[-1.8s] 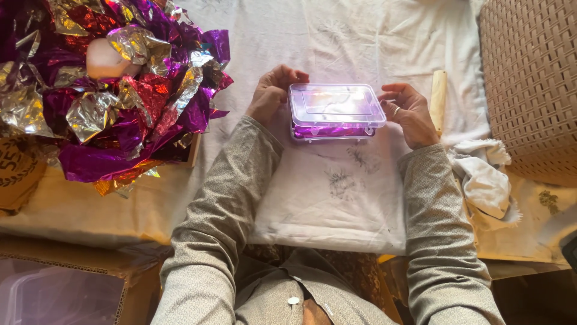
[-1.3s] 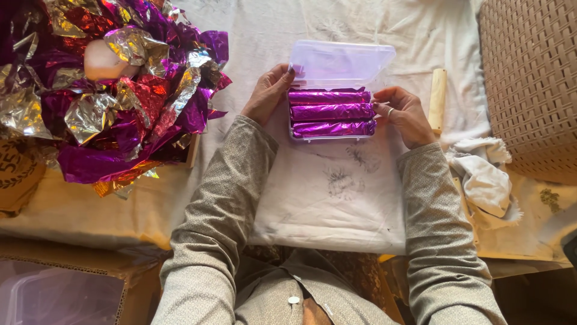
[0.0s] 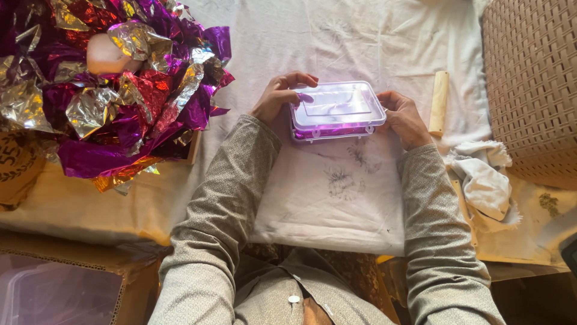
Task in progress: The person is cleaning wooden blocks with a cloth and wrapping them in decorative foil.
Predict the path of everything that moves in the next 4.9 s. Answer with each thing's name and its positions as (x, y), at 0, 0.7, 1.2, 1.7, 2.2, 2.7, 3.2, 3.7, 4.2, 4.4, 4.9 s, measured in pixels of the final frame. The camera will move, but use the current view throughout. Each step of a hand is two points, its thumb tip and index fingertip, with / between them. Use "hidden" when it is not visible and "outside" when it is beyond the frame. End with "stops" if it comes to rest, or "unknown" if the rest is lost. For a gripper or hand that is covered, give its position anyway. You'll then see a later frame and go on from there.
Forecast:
clear plastic box of purple foil-wrapped blocks: (335, 111) (332, 111) (329, 108) (338, 93) (347, 80) (342, 74) (334, 77) (348, 77) (368, 33) (370, 19) outside
left hand: (297, 102)/(314, 86) (299, 106)/(314, 90) (306, 92)/(306, 67) (310, 78)/(293, 49) (319, 87)/(298, 52) (314, 81)/(291, 47) (304, 76)/(289, 51) (301, 72)/(284, 52) (356, 166)/(367, 133) (356, 181)/(371, 151) (366, 213)/(391, 181)
right hand: (373, 109)/(373, 100) (366, 110)/(370, 94) (364, 110)/(362, 94) (377, 96)/(380, 70) (389, 89)/(394, 64) (383, 89)/(383, 72) (333, 124)/(354, 81) (343, 112)/(354, 88) (369, 64)/(369, 51) (370, 52)/(371, 38) outside

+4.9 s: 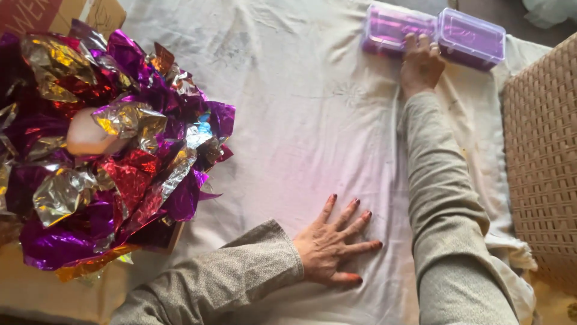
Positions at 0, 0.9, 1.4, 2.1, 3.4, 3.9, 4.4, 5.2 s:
clear plastic box of purple foil-wrapped blocks: (399, 32) (423, 20) (375, 65) stops
left hand: (358, 283)/(379, 243) (361, 285)/(385, 246) (360, 292)/(385, 254) (376, 246)/(394, 214) (355, 206)/(357, 185) (358, 208)/(356, 184) (355, 212)/(353, 185) (354, 192)/(341, 161)
right hand: (412, 45)/(415, 39) (398, 49)/(404, 38) (416, 50)/(434, 38) (379, 114)/(392, 95) (351, 245)/(352, 204) (532, 87)/(551, 79) outside (435, 159)/(439, 149)

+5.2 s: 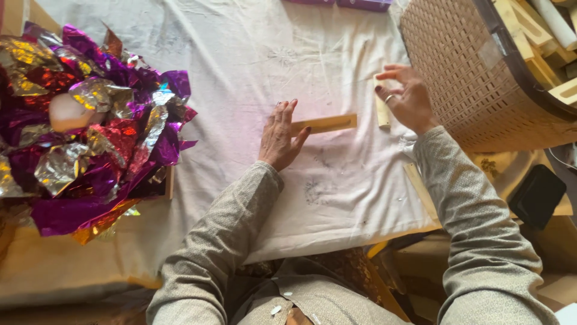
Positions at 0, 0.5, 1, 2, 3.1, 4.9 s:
slotted wooden block: (323, 125) (325, 132) (323, 138) stops
left hand: (309, 129)/(294, 99) (309, 137)/(304, 117) (309, 140)/(304, 120) (309, 133)/(300, 106) (309, 133)/(300, 110) (310, 140)/(303, 118)
right hand: (378, 85)/(381, 75) outside outside unknown

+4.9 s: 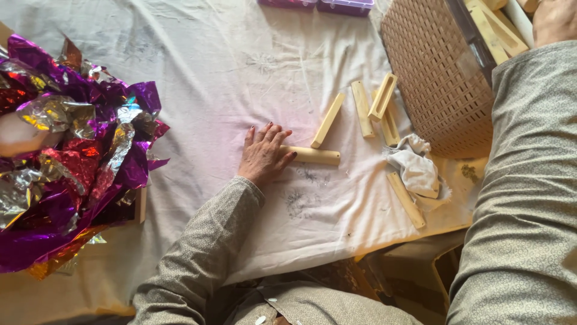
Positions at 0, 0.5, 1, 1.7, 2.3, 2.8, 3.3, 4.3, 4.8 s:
white cleaning cloth: (414, 166) (414, 166) (414, 166) (414, 166) (414, 166) (414, 166) (416, 157) (289, 110) (256, 129)
slotted wooden block: (307, 155) (308, 154) (310, 156) (307, 156) (309, 156) (311, 155) (309, 148) (276, 137) (289, 109)
slotted wooden block: hidden hidden (405, 55) (355, 120) stops
slotted wooden block: hidden hidden (432, 47) (386, 127) stops
left hand: (294, 153)/(287, 131) (296, 153)/(289, 130) (297, 152)/(290, 131) (295, 154)/(289, 133) (296, 153)/(290, 133) (297, 162)/(292, 139) (297, 154)/(288, 140) (268, 131)/(261, 109) (272, 135)/(279, 132)

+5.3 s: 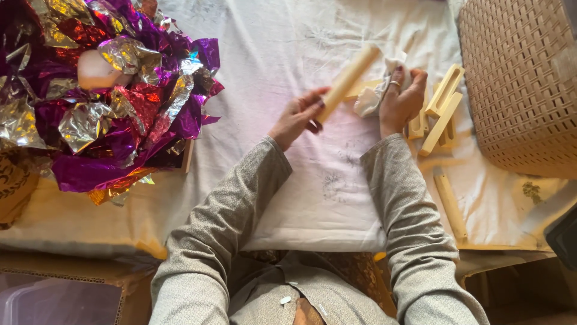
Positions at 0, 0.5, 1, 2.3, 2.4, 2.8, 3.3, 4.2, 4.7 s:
white cleaning cloth: (381, 86) (338, 90) (351, 90) (368, 84) (375, 77) (324, 80) (303, 95) (335, 75) (301, 92)
slotted wooden block: (347, 83) (259, 61) (278, 59) stops
slotted wooden block: (359, 90) (369, 83) (324, 93) (334, 99) (334, 102) (321, 108) (339, 102) (322, 101) (288, 89)
left hand: (323, 110)/(331, 94) (277, 83)/(265, 65) (316, 121)/(305, 103) (312, 103)/(306, 108) (310, 101)/(305, 108) (309, 104)/(304, 103) (310, 111)/(305, 98) (313, 112)/(306, 106) (311, 119)/(298, 89)
right hand: (398, 66)/(398, 73) (324, 108)/(340, 86) (358, 75)/(361, 74) (366, 75)/(375, 79) (372, 71)/(380, 76) (328, 90)/(343, 88) (310, 104)/(320, 94) (339, 84)/(350, 83) (308, 108)/(314, 88)

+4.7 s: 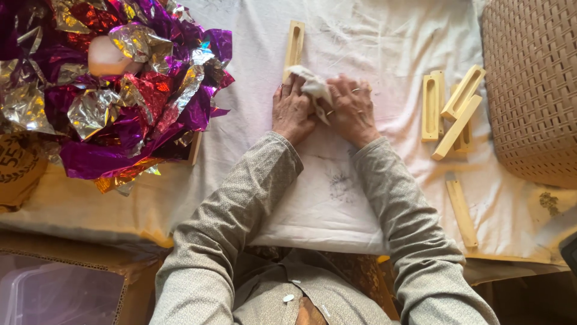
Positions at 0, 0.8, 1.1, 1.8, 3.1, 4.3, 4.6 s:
white cleaning cloth: (313, 88) (365, 68) (365, 65) (360, 73) (410, 78) (372, 72) (309, 89)
slotted wooden block: (294, 51) (294, 51) (300, 55) (336, 96) (283, 53) (278, 60) (278, 60)
slotted wooden block: (300, 83) (245, 60) stops
slotted wooden block: (430, 107) (430, 107) (430, 107) (430, 107) (433, 113) (341, 101) (354, 100)
left hand: (321, 115)/(310, 84) (282, 75)/(261, 57) (301, 93)/(296, 78) (317, 102)/(319, 86) (288, 77)/(278, 57) (325, 111)/(314, 100) (318, 106)/(311, 97)
right hand: (319, 103)/(327, 84) (369, 80)/(380, 76) (369, 81)/(380, 77) (362, 82)/(373, 78) (408, 94)/(428, 78) (368, 75)/(379, 73) (319, 104)/(327, 89)

